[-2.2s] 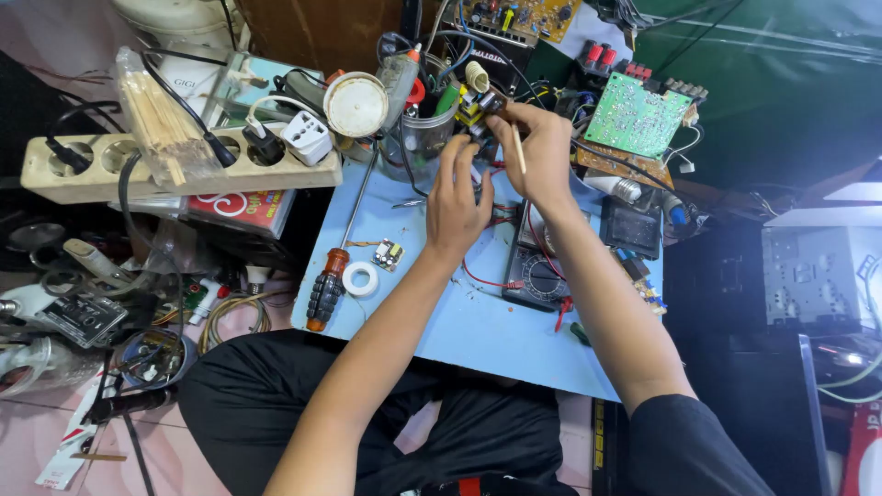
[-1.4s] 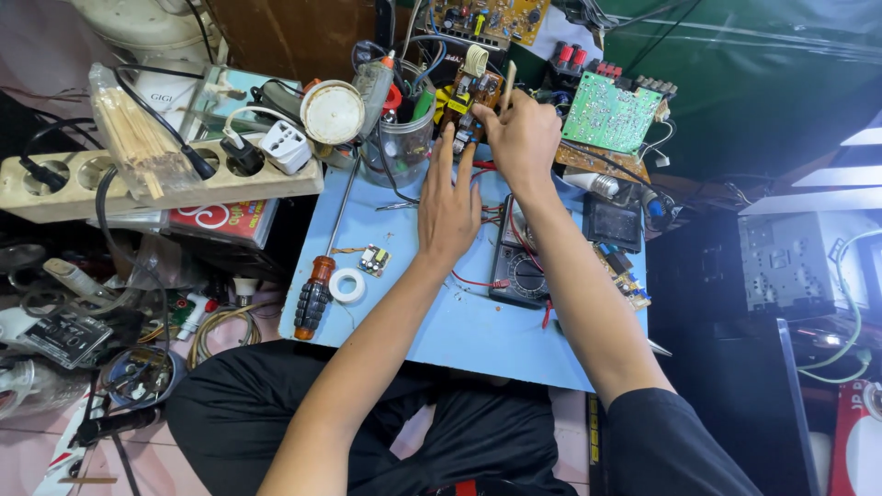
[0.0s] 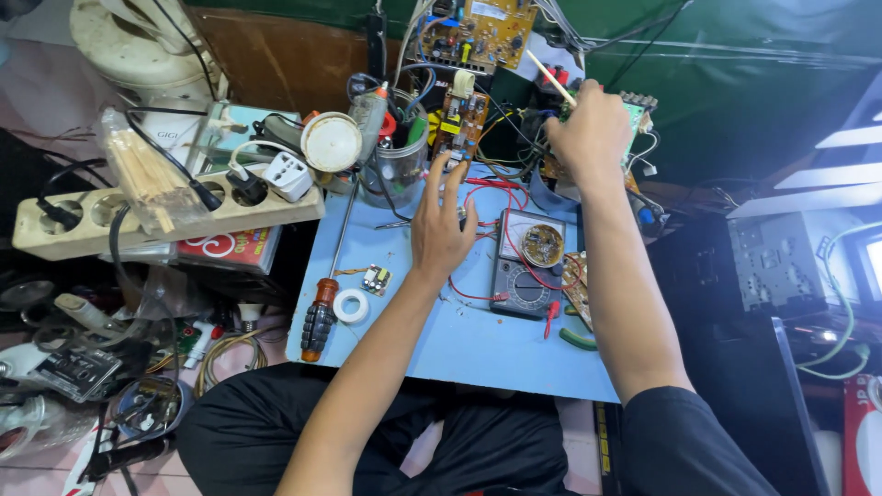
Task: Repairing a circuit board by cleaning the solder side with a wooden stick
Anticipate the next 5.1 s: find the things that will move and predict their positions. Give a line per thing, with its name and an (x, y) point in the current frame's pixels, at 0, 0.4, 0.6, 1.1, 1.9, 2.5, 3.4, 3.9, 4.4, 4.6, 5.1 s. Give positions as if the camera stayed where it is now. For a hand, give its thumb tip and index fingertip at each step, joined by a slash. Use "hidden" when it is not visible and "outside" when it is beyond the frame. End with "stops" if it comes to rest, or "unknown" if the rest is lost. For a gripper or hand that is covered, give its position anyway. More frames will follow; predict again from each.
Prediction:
wooden stick: (554, 81) (584, 57) (653, 60) (534, 112) (531, 120) (565, 91) (553, 134) (550, 133) (543, 132) (531, 136) (534, 129)
green circuit board: (604, 131) (605, 113) (627, 94) (508, 144) (491, 182) (491, 176) (485, 177) (484, 181) stops
left hand: (467, 197)/(464, 166) (470, 196)/(465, 163) (484, 198)/(472, 166) (474, 192)/(476, 178) (498, 204)/(463, 148) (492, 202)/(463, 157) (487, 203)/(458, 160) stops
right hand: (555, 121)/(583, 105) (597, 86)/(608, 89) (660, 87)/(665, 94) (525, 127)/(535, 123) (525, 137)/(531, 155) (551, 114)/(543, 135) (517, 143)/(508, 148) (506, 151)/(509, 141) (506, 148)/(506, 144) (497, 158)/(494, 149) (496, 157)/(499, 145)

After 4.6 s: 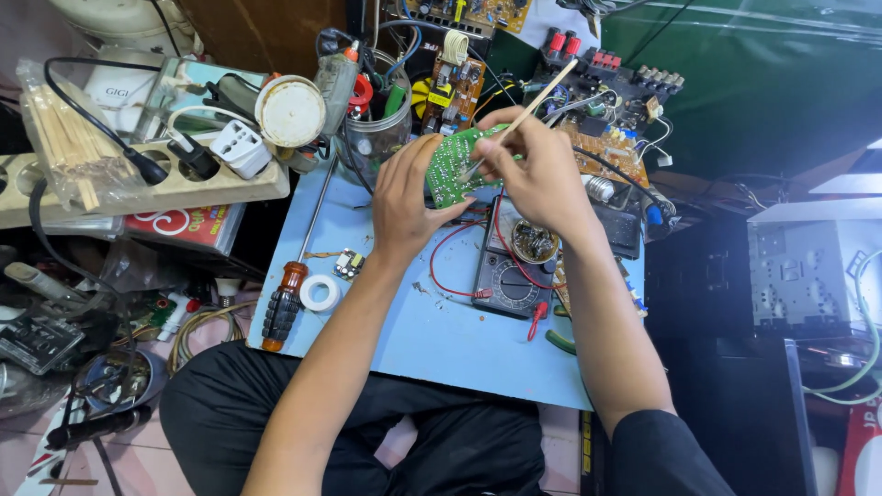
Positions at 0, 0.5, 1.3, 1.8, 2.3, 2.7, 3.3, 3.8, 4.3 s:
wooden stick: (524, 117) (529, 109) (543, 100) (554, 106) (555, 98) (534, 97) (534, 97) (542, 106) (557, 101)
right hand: (482, 142)/(479, 130) (482, 140)/(486, 126) (487, 131)/(496, 111) (496, 126)/(497, 122) (495, 123)/(493, 116) (481, 131)/(483, 114) (476, 146)/(485, 137) (478, 141)/(495, 137) (490, 126)/(504, 123)

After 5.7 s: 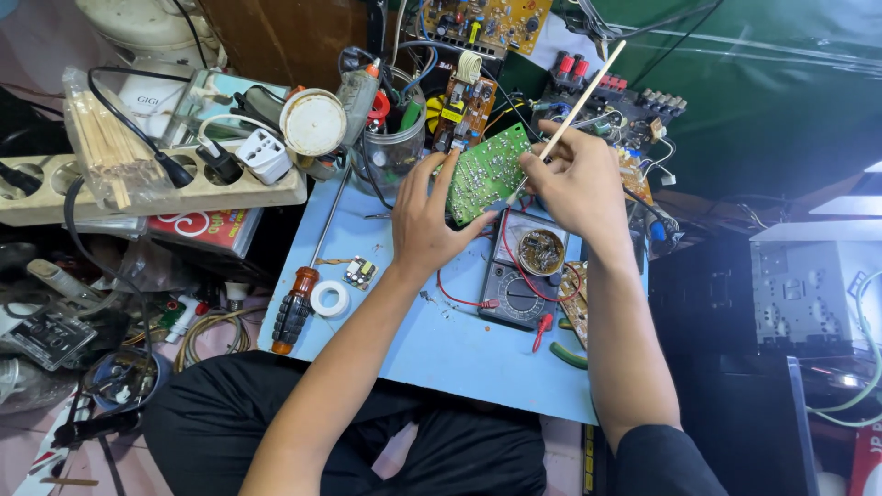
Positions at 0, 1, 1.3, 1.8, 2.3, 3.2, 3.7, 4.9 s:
wooden stick: (569, 117) (558, 123) (563, 117) (558, 123) (545, 125) (552, 116) (561, 110) (545, 126)
right hand: (528, 159)/(540, 126) (508, 153)/(511, 131) (508, 143)/(517, 134) (507, 149)/(521, 124) (495, 160)/(512, 132) (498, 146)/(512, 130) (500, 142)/(513, 131) (501, 149)/(506, 142)

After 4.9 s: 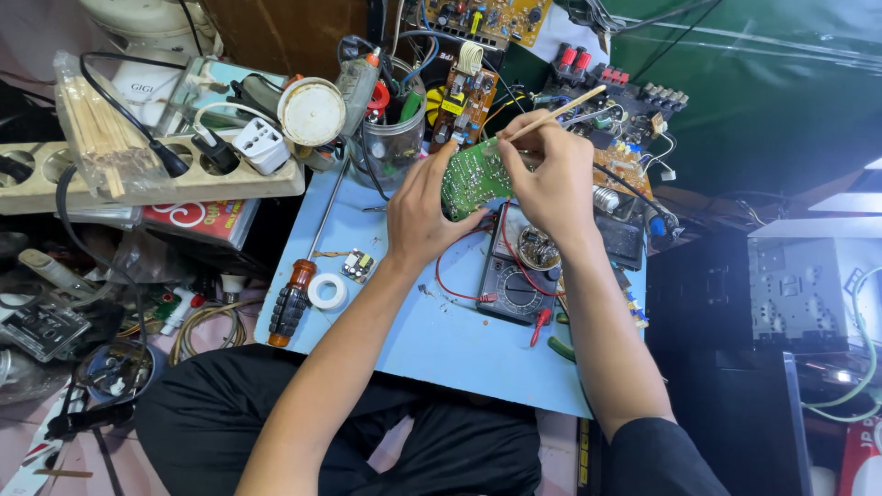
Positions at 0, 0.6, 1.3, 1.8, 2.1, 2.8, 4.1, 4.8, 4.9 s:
wooden stick: (546, 118) (527, 143) (514, 122) (528, 124) (537, 118) (516, 123) (541, 119) stops
right hand: (501, 141)/(506, 135) (490, 160)/(485, 157) (471, 161)/(484, 152) (481, 146)/(485, 141) (486, 142)/(492, 138) (470, 167)/(474, 157) (491, 155)/(491, 143) (488, 153)/(491, 138) (493, 153)/(493, 136)

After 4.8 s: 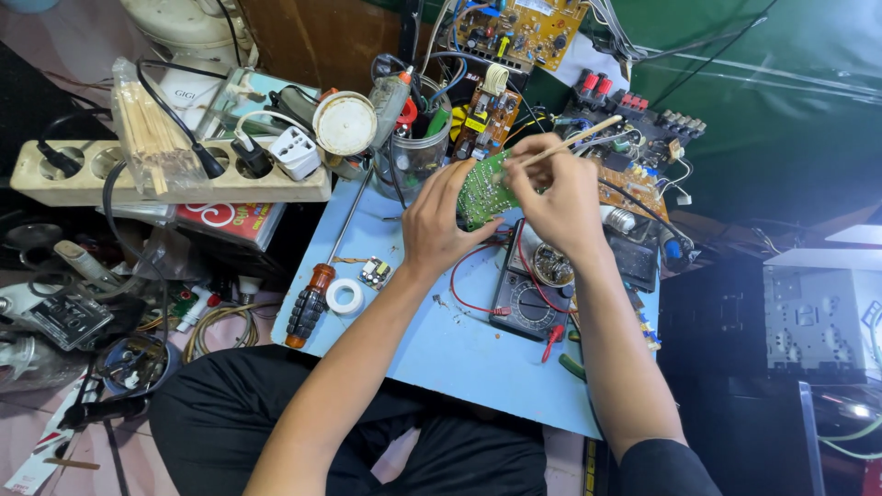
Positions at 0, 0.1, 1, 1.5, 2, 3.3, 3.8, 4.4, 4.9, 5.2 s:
wooden stick: (560, 146) (566, 144) (551, 149) (554, 144) (559, 146) (568, 147) (544, 158) (559, 153) (549, 144) (544, 146)
left hand: (499, 212)/(473, 162) (501, 212)/(473, 162) (502, 213)/(478, 167) (501, 212)/(485, 178) (502, 213)/(485, 178) (505, 214)/(485, 173) stops
right hand: (511, 169)/(514, 156) (515, 170)/(517, 154) (504, 176)/(504, 164) (505, 170)/(507, 164) (516, 162)/(514, 158) (521, 166)/(524, 154) (503, 186)/(503, 175) (511, 177)/(516, 150) (507, 173)/(507, 162) (504, 181)/(499, 169)

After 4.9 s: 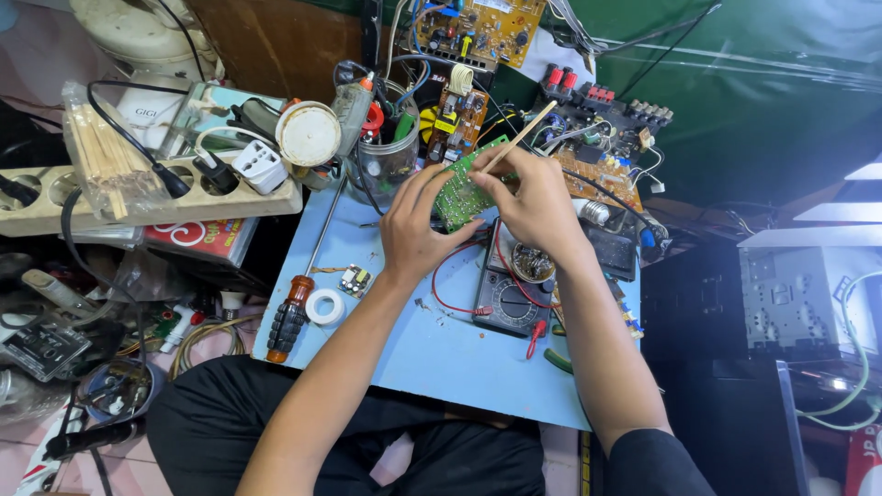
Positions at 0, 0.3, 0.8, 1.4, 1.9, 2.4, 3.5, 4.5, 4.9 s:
wooden stick: (514, 142) (510, 144) (526, 136) (527, 139) (534, 134) (512, 136) (528, 134) (551, 132) (544, 150)
right hand: (475, 174)/(474, 163) (472, 181)/(466, 170) (485, 162)/(485, 156) (484, 170)/(487, 164) (492, 162)/(492, 155) (481, 171)/(480, 168) (490, 170)/(487, 157) (506, 149)/(511, 139) (501, 157)/(504, 139)

